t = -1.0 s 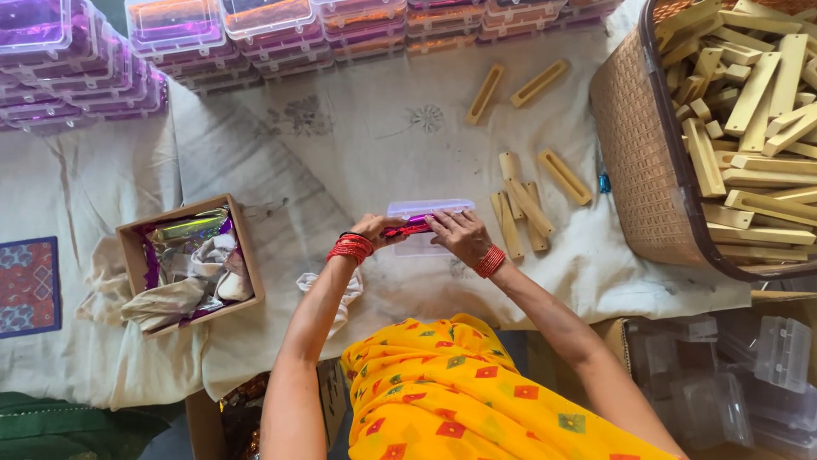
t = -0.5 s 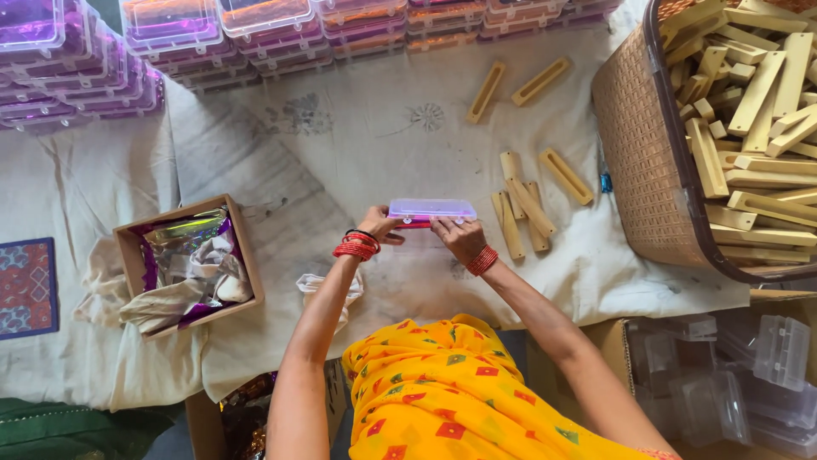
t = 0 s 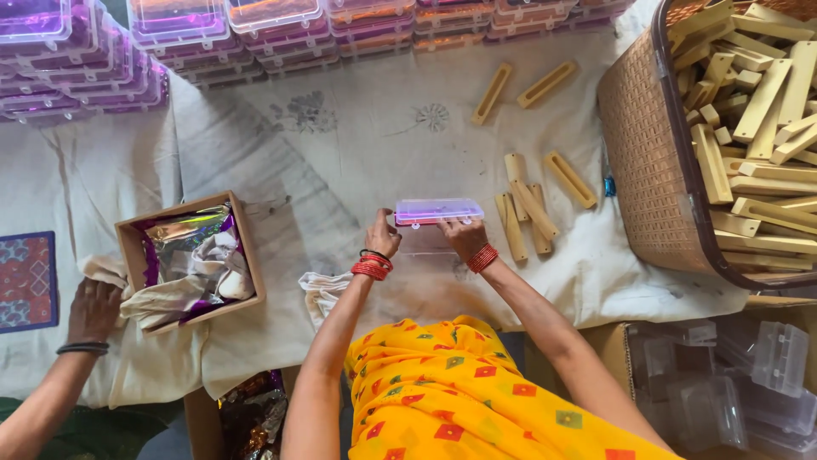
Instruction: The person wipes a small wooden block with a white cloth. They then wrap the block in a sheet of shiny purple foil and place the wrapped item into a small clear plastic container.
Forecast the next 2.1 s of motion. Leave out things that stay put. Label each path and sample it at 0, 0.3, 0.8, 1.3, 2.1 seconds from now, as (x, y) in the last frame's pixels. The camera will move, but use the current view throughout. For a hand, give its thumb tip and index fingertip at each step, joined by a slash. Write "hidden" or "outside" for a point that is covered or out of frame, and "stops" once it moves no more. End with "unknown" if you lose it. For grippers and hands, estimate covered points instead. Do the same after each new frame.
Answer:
clear plastic container with hinged lid: (435, 226) (438, 225) (438, 224) (432, 228) (416, 186)
left hand: (402, 235)/(390, 210) (398, 237)/(395, 220) (403, 235)/(386, 209) (391, 262)/(416, 231) (395, 290)/(382, 266)
right hand: (440, 223)/(440, 218) (448, 220)/(441, 214) (442, 226)/(445, 231) (480, 273)/(470, 268) (455, 200)/(457, 193)

